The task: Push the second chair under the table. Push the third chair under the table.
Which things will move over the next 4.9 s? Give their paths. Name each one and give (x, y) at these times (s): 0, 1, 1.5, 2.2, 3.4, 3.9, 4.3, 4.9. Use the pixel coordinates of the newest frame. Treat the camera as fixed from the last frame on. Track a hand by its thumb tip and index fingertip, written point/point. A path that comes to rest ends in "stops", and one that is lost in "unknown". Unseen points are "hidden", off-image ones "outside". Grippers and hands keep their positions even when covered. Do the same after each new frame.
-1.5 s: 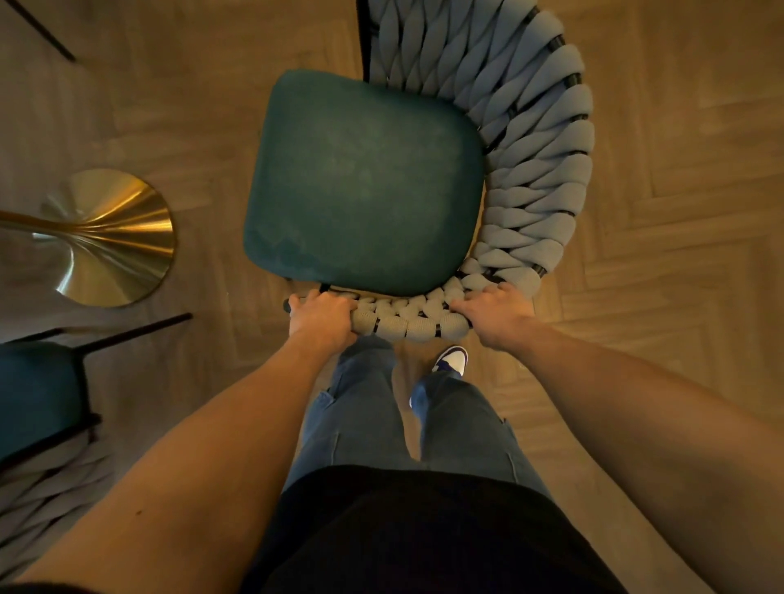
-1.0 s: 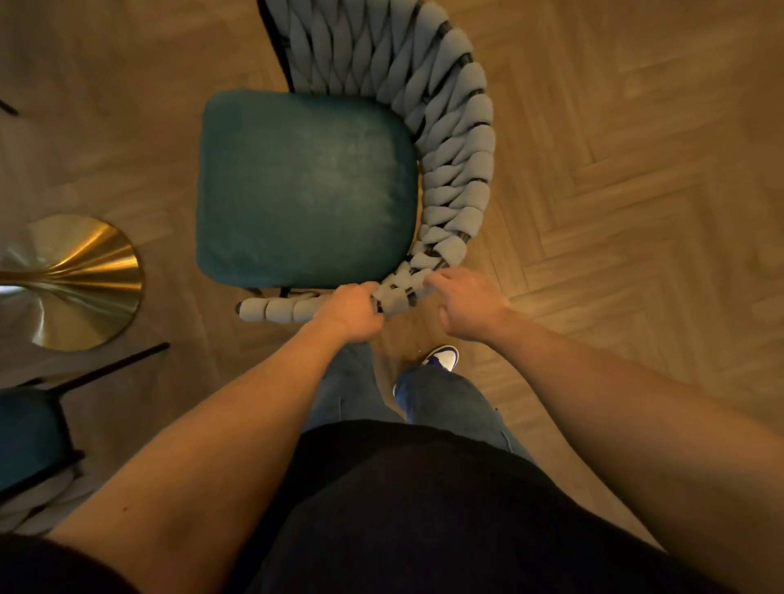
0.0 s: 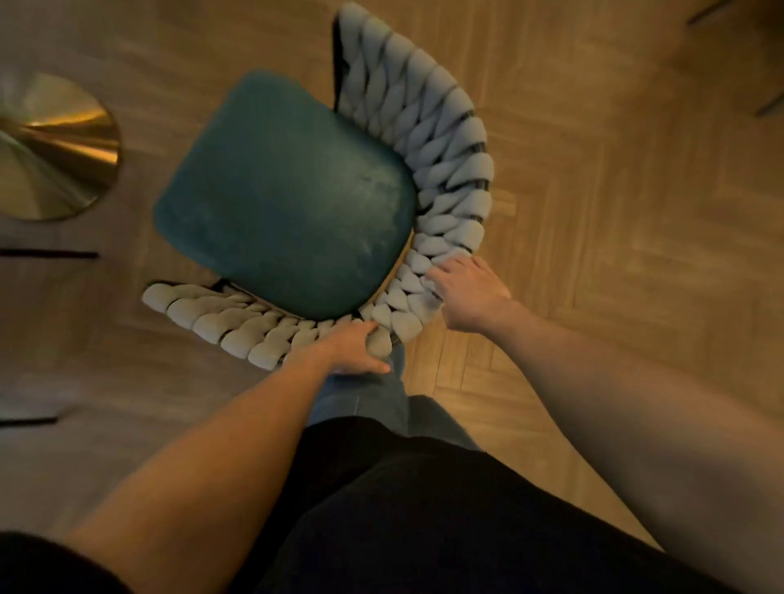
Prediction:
teal-seat chair with woven back: (294, 198) (318, 189) (328, 171) (285, 170) (133, 151) stops
left hand: (389, 369)/(375, 320) (406, 328)/(402, 308) (424, 313)/(364, 301) (368, 284)/(353, 305) (197, 241)/(188, 270) (206, 248)/(203, 253) (237, 148)/(242, 148) outside
right hand: (448, 305)/(429, 281) (473, 231)/(449, 236) (480, 170)/(466, 133) (429, 140)/(426, 115) (267, 89)/(269, 70) (287, 79)/(286, 74) (314, 63)/(319, 71) outside

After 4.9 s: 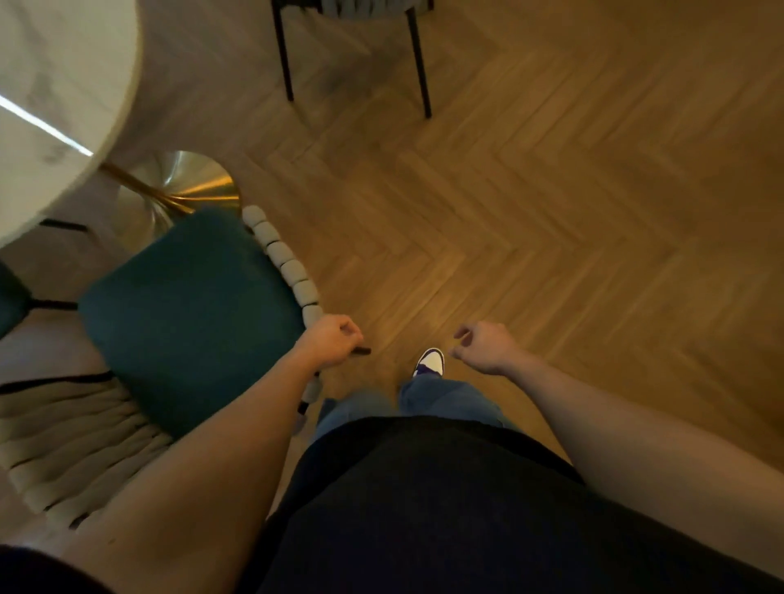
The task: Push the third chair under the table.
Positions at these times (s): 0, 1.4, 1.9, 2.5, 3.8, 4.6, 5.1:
gray-seat chair with woven back: (355, 7) (355, 7) outside outside outside outside outside
left hand: (359, 333)/(361, 335) outside outside outside outside outside outside
right hand: (447, 348)/(456, 340) outside outside outside outside outside outside

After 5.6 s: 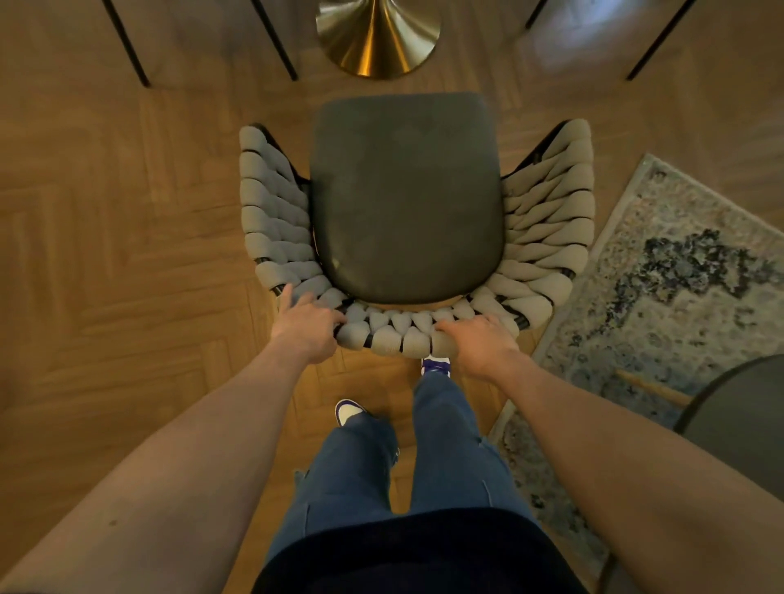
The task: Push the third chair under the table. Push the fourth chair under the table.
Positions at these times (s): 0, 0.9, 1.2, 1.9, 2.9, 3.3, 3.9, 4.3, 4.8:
gray-seat chair with woven back: (407, 198) (401, 191) (397, 160) (381, 100) (361, 74) stops
left hand: (336, 335)/(348, 315) (350, 303)/(328, 297) (342, 242)/(323, 238) (308, 134)/(289, 144) (467, 101)/(467, 110) (610, 67)/(604, 75) outside outside outside
right hand: (457, 353)/(435, 323) (506, 299)/(516, 299) (498, 242)/(508, 244) (466, 140)/(469, 146) (547, 139)/(546, 148) (667, 121)/(660, 133) outside outside outside

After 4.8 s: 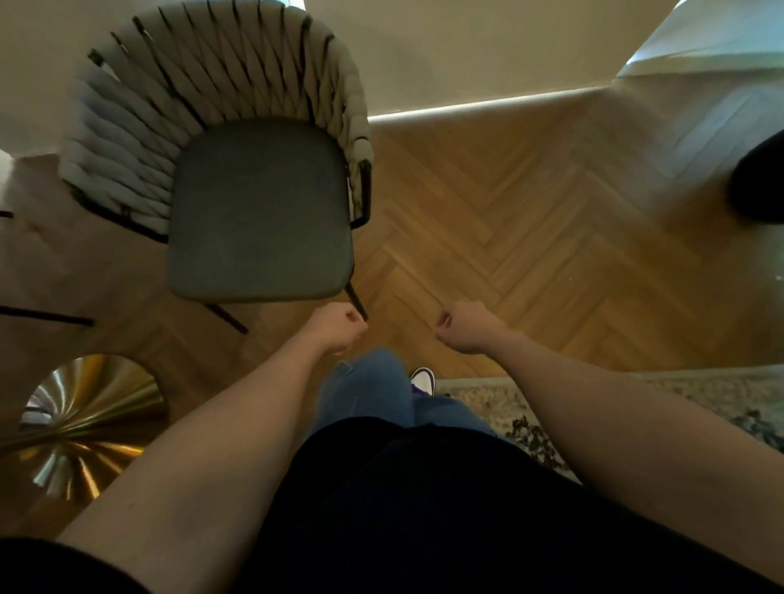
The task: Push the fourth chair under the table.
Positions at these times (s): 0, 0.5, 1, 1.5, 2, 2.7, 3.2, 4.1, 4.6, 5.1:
gray-seat chair with woven back: (261, 211) (261, 211) (254, 214) (258, 224) (248, 240) (233, 258) (223, 270) (220, 270) (222, 264) (213, 279)
left hand: (363, 323)/(363, 329) (356, 189)/(354, 192) (357, 118)/(343, 126) (370, 108)/(351, 122) (358, 192)/(345, 180) (362, 181)/(343, 171) (352, 223)/(342, 206) (336, 185)/(341, 205) (332, 174)/(346, 216) (314, 196)/(325, 226)
right hand: (439, 330)/(440, 331) (410, 170)/(412, 175) (363, 88)/(361, 91) (345, 75)/(331, 74) (351, 132)/(347, 133) (336, 102)/(317, 118) (341, 141)/(326, 150) (307, 125)/(310, 126) (256, 88)/(264, 95) (239, 109)/(240, 115)

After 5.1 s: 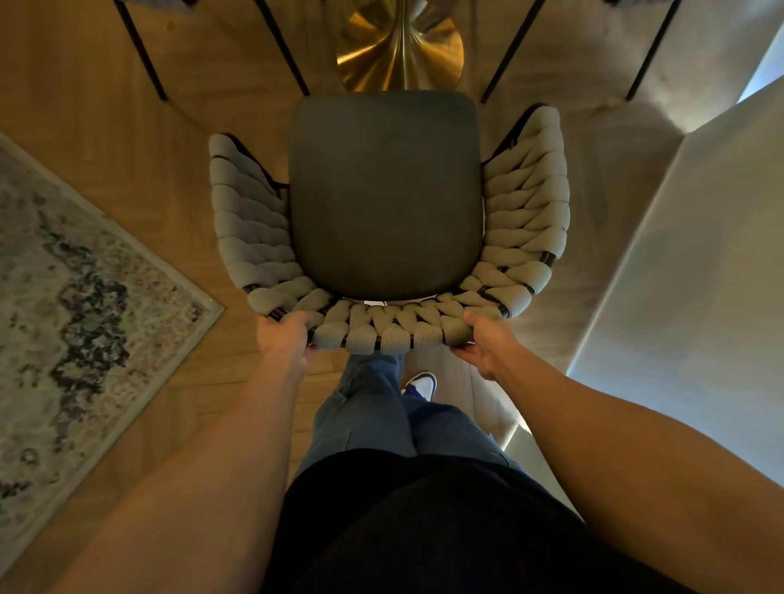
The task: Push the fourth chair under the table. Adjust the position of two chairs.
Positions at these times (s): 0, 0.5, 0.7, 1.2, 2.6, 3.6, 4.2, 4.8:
gray-seat chair with woven back: (387, 196) (387, 136) (388, 122) (389, 109) stops
left hand: (313, 318)/(284, 306) (302, 217)/(275, 212) (300, 195)/(273, 188) (289, 208)/(270, 202) (36, 277)/(40, 284) outside outside outside
right hand: (464, 318)/(471, 317) (449, 230)/(455, 235) (445, 208)/(452, 216) (441, 226)/(439, 229) (93, 226)/(120, 232) outside outside outside

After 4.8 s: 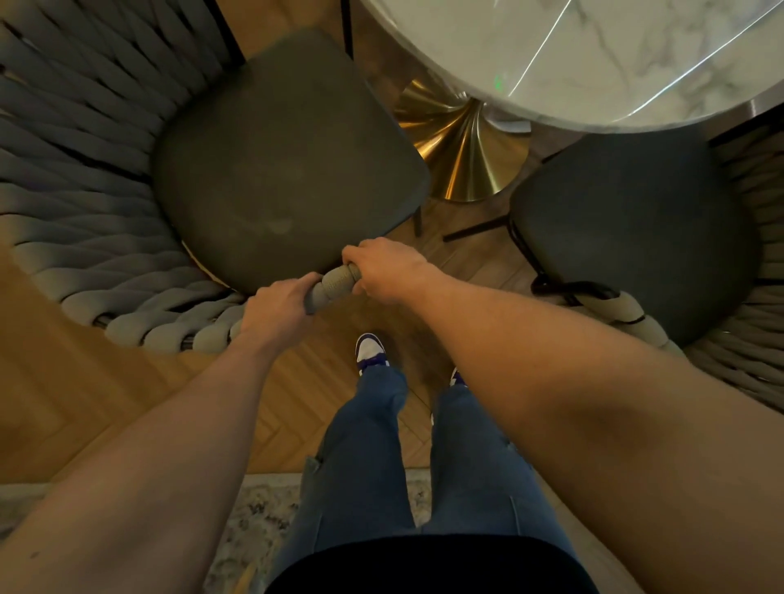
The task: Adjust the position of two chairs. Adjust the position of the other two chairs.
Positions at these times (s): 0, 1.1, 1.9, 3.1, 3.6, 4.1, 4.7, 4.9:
gray-seat chair with woven back: (288, 165) (326, 170) (327, 180) (325, 165) stops
gray-seat chair with woven back: (637, 233) (634, 231) (630, 225) (609, 198) (609, 198) (609, 198) hidden hidden
left hand: (315, 310)/(321, 281) (423, 292)/(415, 253) (431, 291)/(423, 255) (422, 415)/(417, 406) (260, 541)/(261, 528) (62, 564)/(73, 548) outside outside
right hand: (354, 286)/(347, 263) (591, 311)/(613, 278) (610, 313)/(621, 285) (521, 398)/(520, 380) (337, 495)/(344, 463) (130, 508)/(149, 480) outside outside

